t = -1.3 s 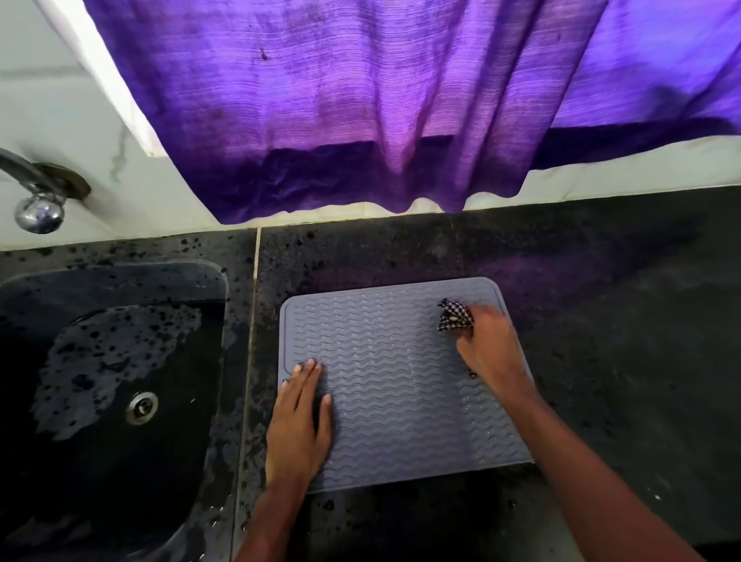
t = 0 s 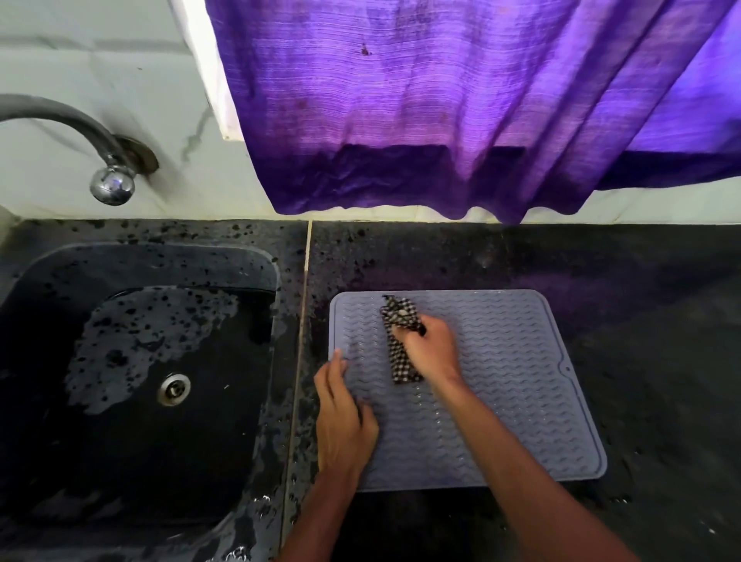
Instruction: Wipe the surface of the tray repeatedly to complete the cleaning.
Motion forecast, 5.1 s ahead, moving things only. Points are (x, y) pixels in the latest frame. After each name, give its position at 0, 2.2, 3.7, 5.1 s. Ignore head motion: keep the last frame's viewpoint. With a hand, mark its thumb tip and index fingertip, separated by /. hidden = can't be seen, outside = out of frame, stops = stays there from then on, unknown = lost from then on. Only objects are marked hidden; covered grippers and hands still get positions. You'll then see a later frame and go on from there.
black and white checkered cloth: (402, 336) (437, 414) (369, 457) (417, 450)
left hand: (358, 401)/(340, 351) (338, 372)/(346, 333) (342, 375)/(348, 339) (383, 404)/(372, 376)
right hand: (395, 331)/(396, 331) (448, 409)/(412, 397) (370, 472)/(354, 476) (441, 442)/(409, 425)

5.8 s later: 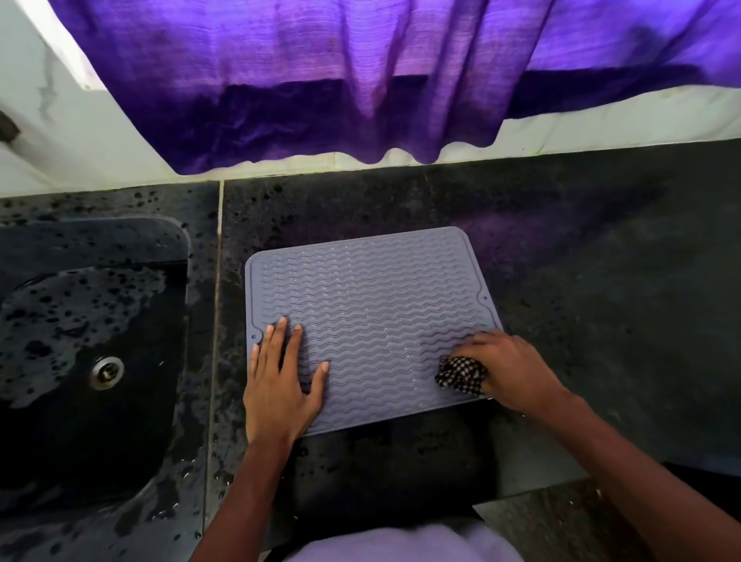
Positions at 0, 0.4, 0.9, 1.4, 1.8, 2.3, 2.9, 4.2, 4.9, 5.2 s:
black and white checkered cloth: (462, 374) (447, 365) (472, 361) (520, 317) (492, 305) (514, 367) (465, 396) (455, 380) (429, 391) (406, 395)
right hand: (465, 384)/(446, 358) (449, 375)/(442, 351) (463, 363)/(466, 349) (532, 323)/(521, 321) (507, 310)/(500, 310) (532, 379)/(516, 372) (471, 401)/(462, 399) (473, 399)/(448, 365) (441, 394)/(423, 373) (415, 400)/(400, 377)

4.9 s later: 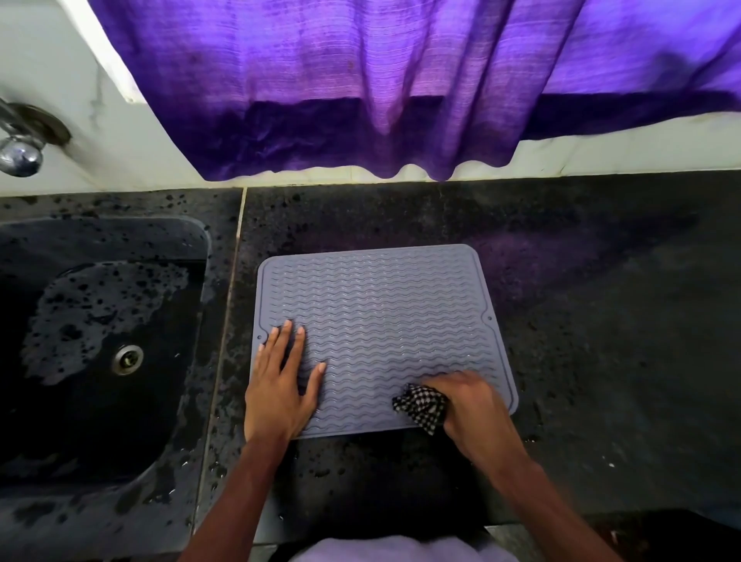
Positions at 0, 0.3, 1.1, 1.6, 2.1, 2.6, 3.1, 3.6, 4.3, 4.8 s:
black and white checkered cloth: (423, 407) (399, 409) (329, 418) (277, 423) (281, 390) (330, 381) (459, 361) (388, 370) (472, 356) (431, 386)
left hand: (319, 365)/(295, 330) (319, 366)/(295, 330) (274, 350)/(278, 326) (234, 331)/(263, 318) (236, 323)/(255, 306) (287, 349)/(288, 323) (306, 360)/(296, 331) (317, 366)/(297, 330) stops
right hand: (434, 411)/(418, 388) (408, 414)/(395, 390) (352, 424)/(328, 396) (298, 422)/(275, 401) (302, 390)/(283, 372) (343, 389)/(328, 365) (463, 369)/(451, 348) (406, 380)/(389, 357) (483, 364)/(469, 344) (429, 398)/(427, 371)

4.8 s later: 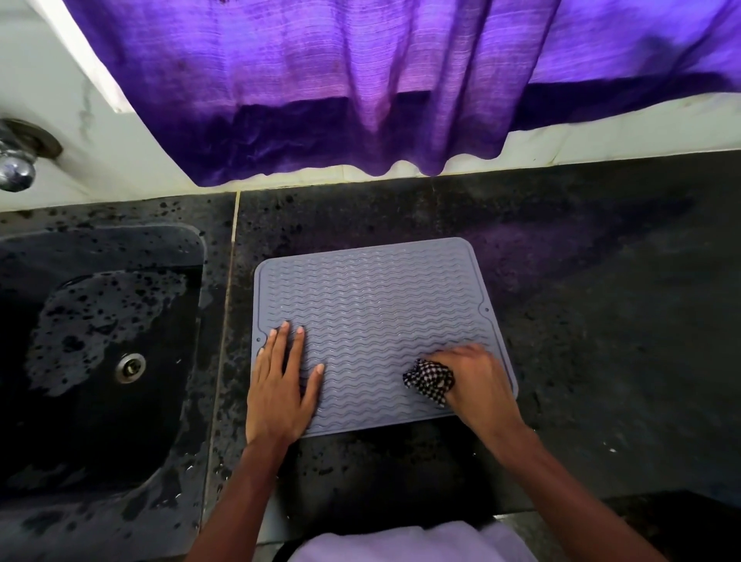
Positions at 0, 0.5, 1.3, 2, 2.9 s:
black and white checkered cloth: (430, 380) (465, 396) (393, 419) (349, 431) (462, 306)
left hand: (317, 367)/(294, 331) (317, 366)/(294, 330) (316, 366)/(294, 331) (303, 362)/(296, 334) (324, 346)/(304, 317)
right hand: (429, 392)/(426, 365) (467, 407)/(459, 384) (402, 438)/(387, 405) (369, 430)/(353, 407) (482, 321)/(464, 301)

